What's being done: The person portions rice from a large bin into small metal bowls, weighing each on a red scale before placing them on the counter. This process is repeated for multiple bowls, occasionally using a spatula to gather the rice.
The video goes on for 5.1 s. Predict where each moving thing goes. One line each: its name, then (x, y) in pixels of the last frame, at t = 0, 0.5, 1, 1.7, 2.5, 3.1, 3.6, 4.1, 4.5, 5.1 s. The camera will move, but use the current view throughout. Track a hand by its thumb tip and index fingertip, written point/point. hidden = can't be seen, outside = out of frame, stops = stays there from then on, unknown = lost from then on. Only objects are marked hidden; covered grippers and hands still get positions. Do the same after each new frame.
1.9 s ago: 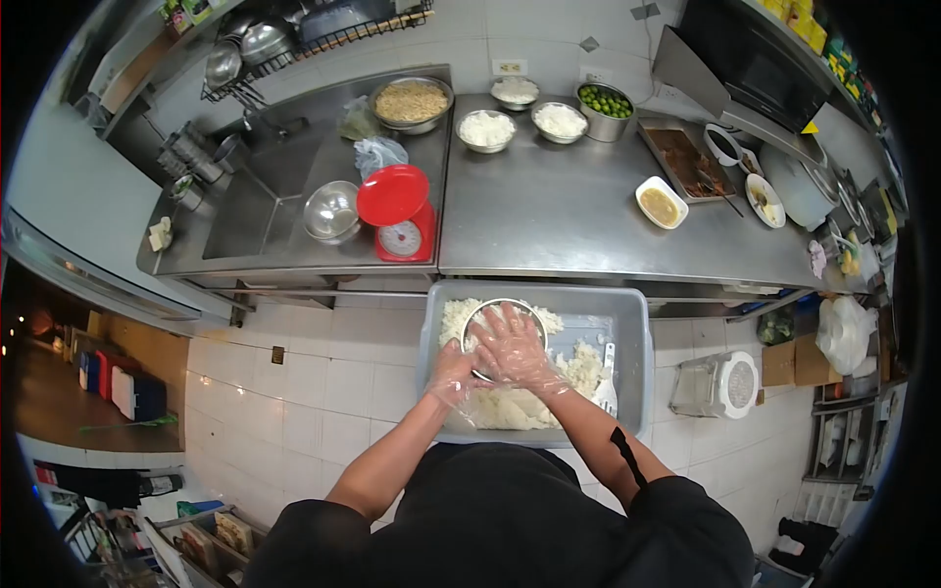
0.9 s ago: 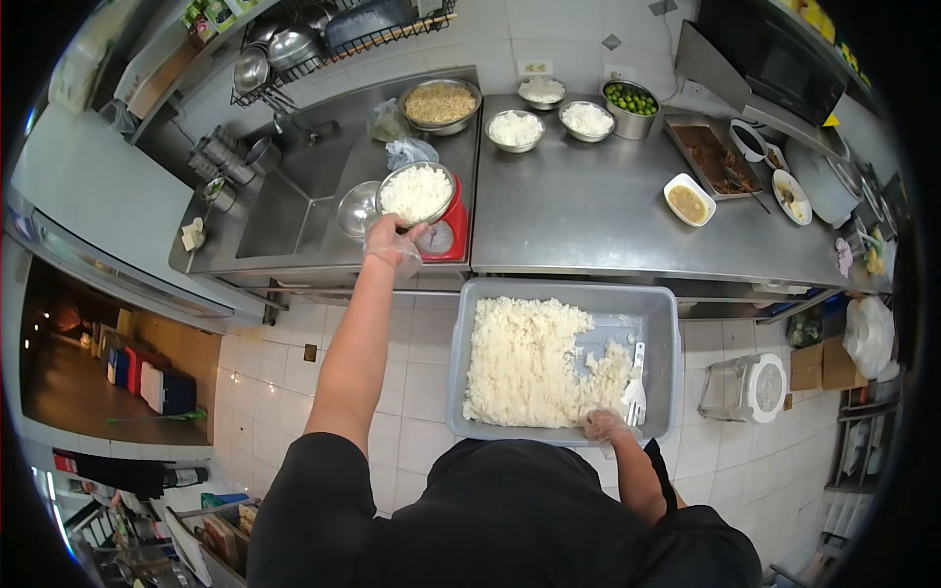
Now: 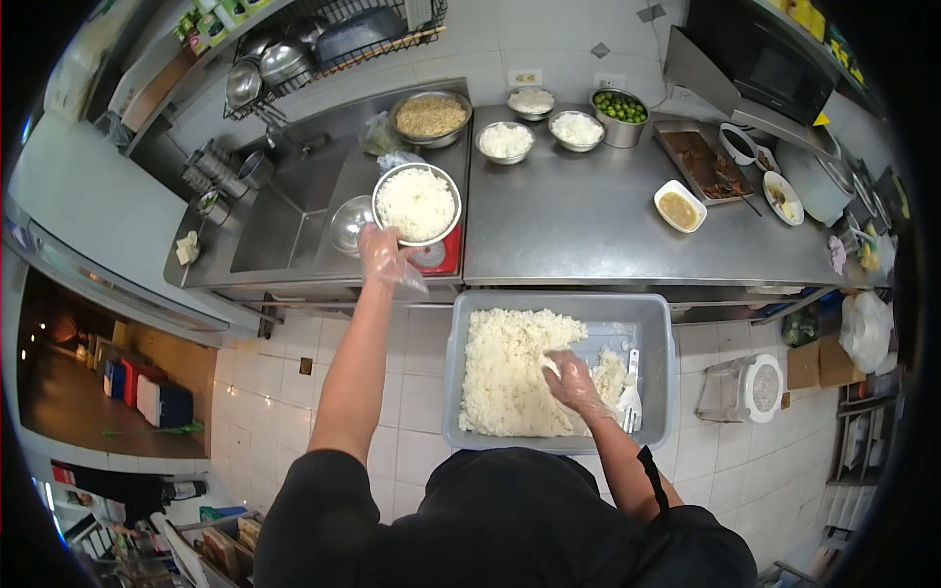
large metal bowl: (416, 203) (535, 340) (544, 160) stops
large metal bowl: (351, 225) (351, 225) (351, 225) (345, 226) (401, 348) (541, 363) (522, 358) (530, 359) (511, 359) (512, 324)
left hand: (399, 228)/(393, 221) (510, 346)/(502, 340) (512, 245)/(510, 245) (328, 244)/(325, 245) (362, 347)/(359, 340) (517, 365)/(516, 358) (500, 360)/(494, 355) (501, 365)/(495, 357) (492, 373)/(488, 362) (486, 345)/(483, 334)
right hand: (547, 367)/(548, 354) (529, 346)/(523, 325) (581, 352)/(578, 337) (525, 343)/(540, 341) (558, 399)/(552, 406) (543, 372)/(543, 346) (574, 366)/(576, 350) (540, 340)/(540, 328) (538, 371)/(548, 339) (492, 340)/(483, 315)

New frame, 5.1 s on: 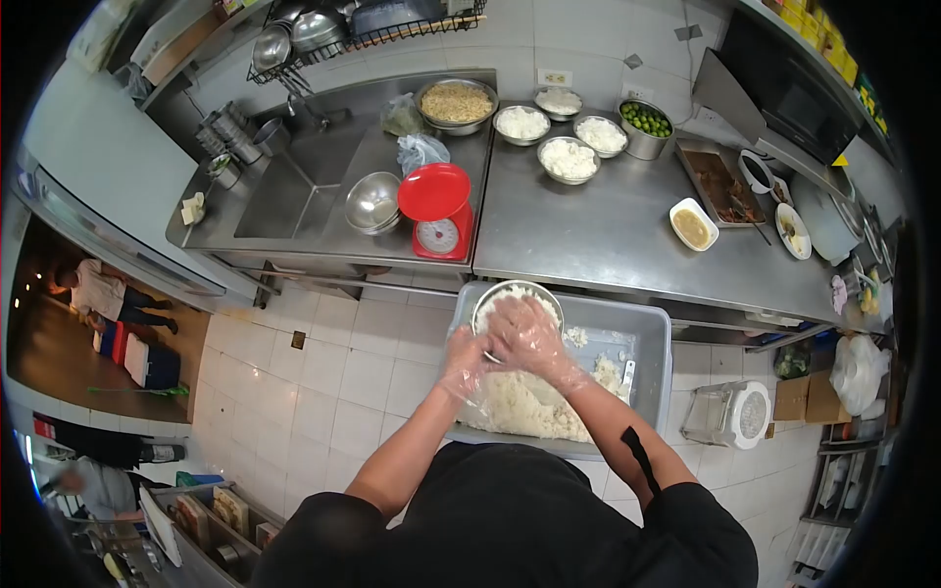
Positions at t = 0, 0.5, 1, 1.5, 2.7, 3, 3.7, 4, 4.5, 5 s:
large metal bowl: (518, 319) (420, 188) (418, 190) (419, 189) (542, 201) stops
large metal bowl: (373, 201) (373, 201) (373, 201) (373, 201) (373, 201) (373, 201) (353, 197) (389, 301) (549, 362) (540, 346)
left hand: (491, 337)/(489, 325) (407, 205)/(406, 196) (401, 209)/(403, 200) (387, 206)/(388, 203) (471, 241)/(475, 245) (337, 220)/(343, 231) (322, 216)/(320, 217) (357, 314)/(351, 305) (520, 364)/(522, 356) (518, 352)/(515, 345)
right hand: (498, 332)/(492, 306) (565, 352)/(570, 352) (567, 428)/(568, 420) (577, 421)/(578, 410) (589, 366)/(595, 357) (586, 359)/(591, 361) (540, 406)/(539, 414) (543, 414)/(543, 417) (547, 338)/(551, 343) (555, 348)/(549, 337)

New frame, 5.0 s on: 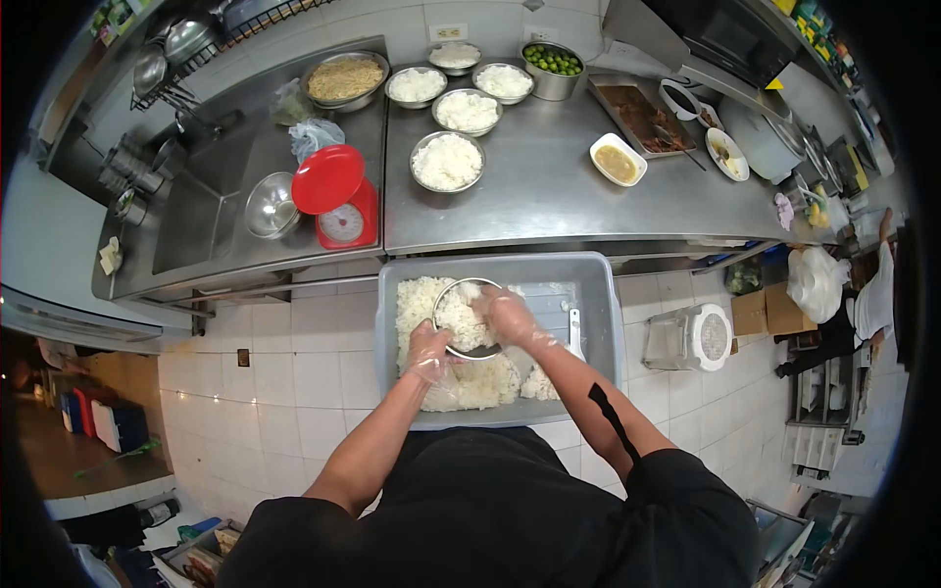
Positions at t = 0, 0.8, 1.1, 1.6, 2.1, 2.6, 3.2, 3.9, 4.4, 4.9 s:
large metal bowl: (472, 318) (445, 344) (420, 353) (434, 341) (456, 324) (415, 286) (321, 178) (319, 179) (361, 175) (544, 126)
left hand: (451, 329)/(446, 322) (423, 354)/(416, 345) (396, 365)/(390, 360) (412, 354)/(407, 344) (434, 340)/(428, 330) (392, 306)/(386, 298) (303, 206)/(301, 193) (279, 207)/(284, 207) (342, 203)/(342, 191) (511, 191)/(508, 188)
right hand: (489, 316)/(480, 306) (462, 356)/(452, 351) (477, 376)/(476, 366) (466, 338)/(461, 329) (457, 299)/(451, 295) (468, 283)/(472, 249) (504, 367)/(509, 368) (509, 389)/(514, 388) (509, 391)/(514, 388) (516, 382)/(522, 379)

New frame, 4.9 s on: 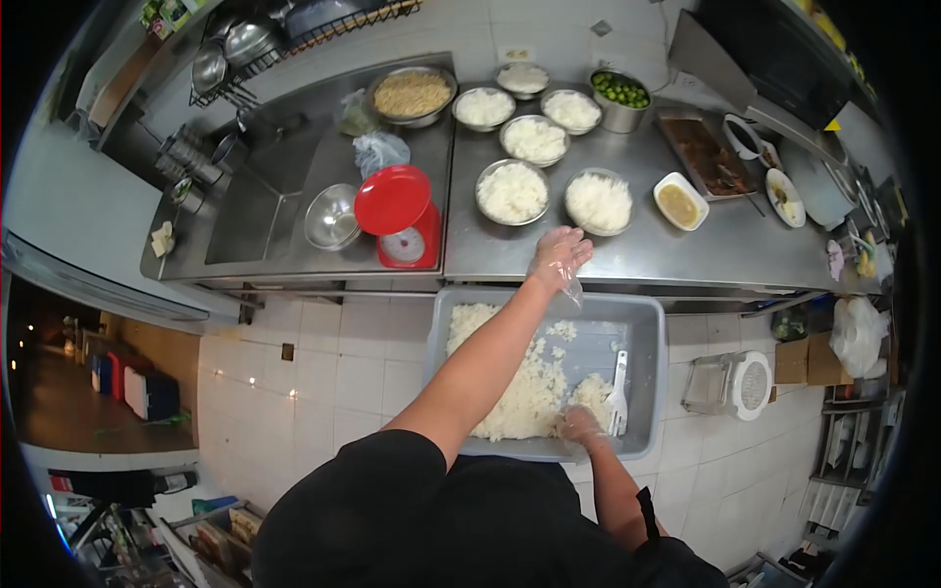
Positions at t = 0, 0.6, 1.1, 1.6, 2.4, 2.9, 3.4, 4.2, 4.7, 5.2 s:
large metal bowl: (334, 216) (326, 216) (320, 216) (368, 329) (528, 369) (499, 359) (495, 372) (504, 350) (524, 343) (501, 332)
left hand: (574, 231)/(571, 226) (305, 231)/(296, 231) (297, 212)/(290, 217) (342, 343)/(322, 331) (501, 371)/(499, 363) (480, 367)/(476, 354) (473, 382)/(468, 372) (478, 365)/(475, 350) (496, 357)/(494, 340) (482, 348)/(473, 333)
right hand: (556, 417)/(562, 414) (492, 315)/(497, 309) (486, 389)/(497, 393) (519, 395)/(513, 397) (528, 379)/(524, 366) (561, 360)/(555, 346) (524, 398)/(532, 375) (543, 378)/(551, 351) (505, 350)/(499, 323) (522, 385)/(517, 375)

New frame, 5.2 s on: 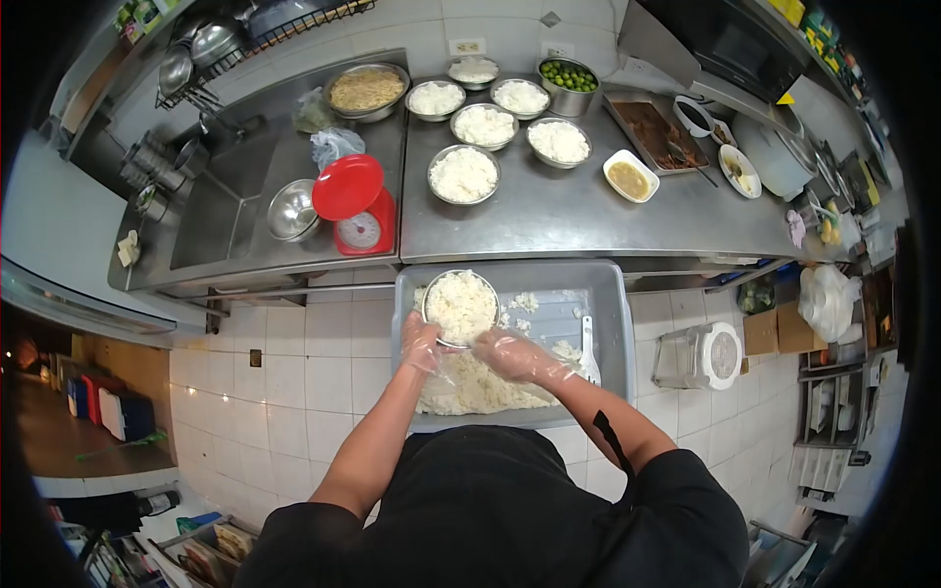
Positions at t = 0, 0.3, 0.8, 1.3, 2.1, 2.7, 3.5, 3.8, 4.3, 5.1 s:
large metal bowl: (460, 309) (459, 310) (462, 312) (465, 314) (339, 187) (336, 189) (446, 263) (457, 323) (338, 184) (334, 190)
left hand: (441, 324)/(432, 310) (439, 328)/(431, 314) (440, 327)/(435, 313) (437, 331)/(430, 318) (318, 214)/(318, 204) (305, 213)/(306, 207) (417, 287)/(411, 275) (429, 335)/(420, 327) (321, 208)/(320, 196) (311, 211)/(311, 202)
right hand: (485, 358)/(479, 349) (474, 341)/(468, 309) (483, 334)/(482, 325) (464, 309)/(467, 270) (509, 402)/(510, 392) (524, 395)/(526, 391) (435, 285)/(422, 251) (479, 313)/(479, 299) (526, 381)/(524, 368) (538, 386)/(538, 382)

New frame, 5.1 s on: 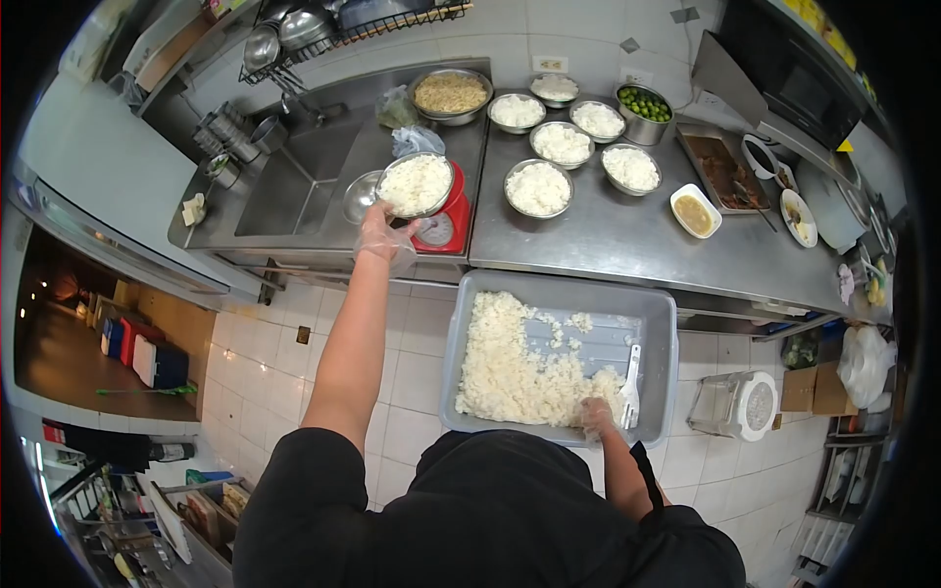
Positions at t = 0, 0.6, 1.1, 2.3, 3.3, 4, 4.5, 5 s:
large metal bowl: (415, 185) (422, 182) (525, 233) (616, 239) (614, 228) stops
small metal bowl of rice: (516, 112) (516, 112) (516, 112) (516, 107) (521, 86) stops
small metal bowl of rice: (597, 121) (597, 121) (597, 121) (597, 121) (597, 121) (597, 121) (620, 101) (622, 96)
metal pot of limes: (643, 112) (643, 112) (643, 112) (643, 112) (651, 115) (668, 119) stops
left hand: (391, 201)/(391, 193) (405, 202)/(400, 192) (491, 239)/(483, 232) (515, 126)/(502, 127) (635, 118)/(626, 110) (570, 108)/(567, 105) (606, 118)/(598, 114) (549, 123)/(547, 121)
right hand: (579, 407)/(579, 402) (583, 402)/(585, 398) (581, 415)/(577, 402) (639, 260)/(638, 268) (645, 244)/(640, 252) stops

